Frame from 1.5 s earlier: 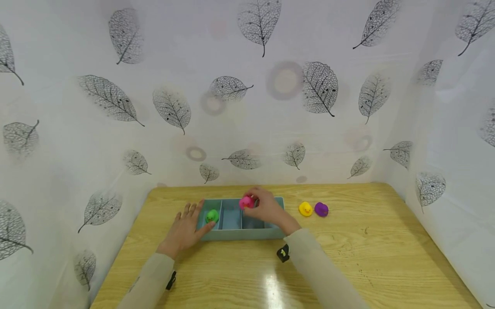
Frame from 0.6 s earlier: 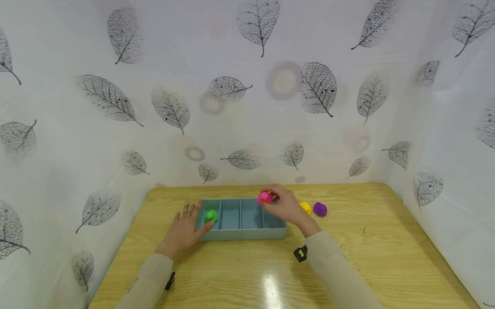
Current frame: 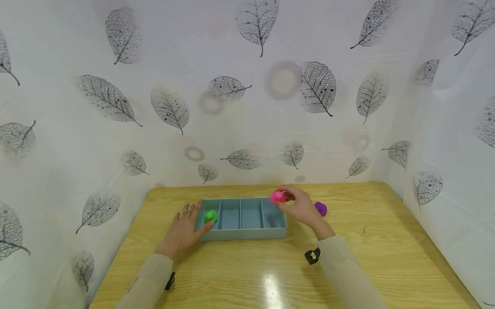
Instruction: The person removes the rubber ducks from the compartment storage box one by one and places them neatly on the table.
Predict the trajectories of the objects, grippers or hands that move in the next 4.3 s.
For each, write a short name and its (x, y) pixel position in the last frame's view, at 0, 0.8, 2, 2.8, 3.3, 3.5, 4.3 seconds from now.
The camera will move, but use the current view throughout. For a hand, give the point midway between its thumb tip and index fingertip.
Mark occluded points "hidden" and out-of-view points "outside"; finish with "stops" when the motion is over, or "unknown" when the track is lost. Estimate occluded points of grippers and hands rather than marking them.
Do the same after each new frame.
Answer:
pink rubber duck: (278, 197) (304, 196) (331, 198) (337, 203) (337, 205) stops
right hand: (276, 198) (302, 195) (329, 198) (335, 202) (336, 204) stops

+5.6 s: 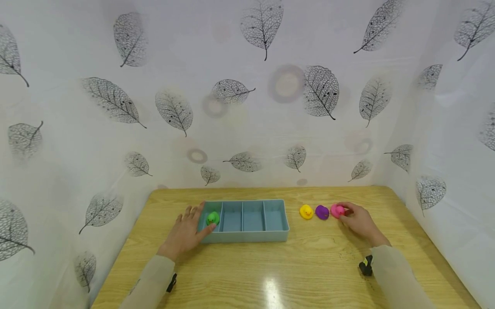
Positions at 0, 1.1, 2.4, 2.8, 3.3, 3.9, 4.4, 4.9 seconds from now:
right hand: (338, 212) (314, 196) (249, 205) (236, 209) (227, 208) (217, 211) (212, 215) (210, 217)

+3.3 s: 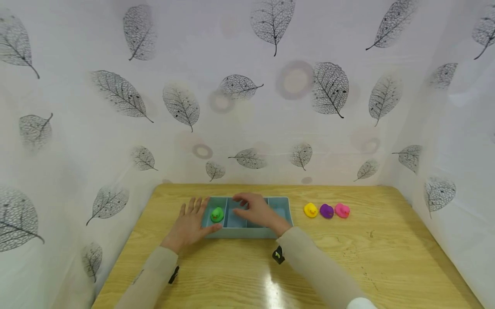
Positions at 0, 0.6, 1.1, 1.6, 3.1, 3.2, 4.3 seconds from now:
right hand: (232, 205) (222, 207) (217, 211) (215, 213) stops

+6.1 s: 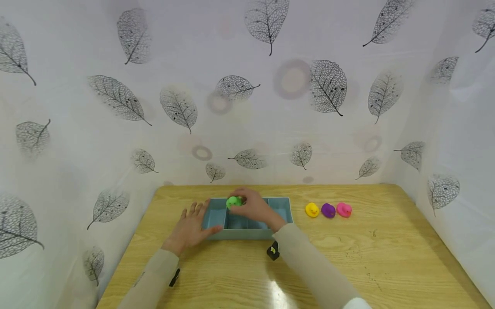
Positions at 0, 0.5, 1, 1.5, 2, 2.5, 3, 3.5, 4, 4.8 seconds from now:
green rubber duck: (234, 203) (244, 200) (258, 198) (274, 197) (284, 196) (296, 196) (309, 194) (322, 195) (335, 196) (355, 199)
right hand: (228, 205) (239, 202) (254, 199) (271, 198) (282, 196) (294, 195) (308, 194) (321, 194) (335, 194) (355, 197)

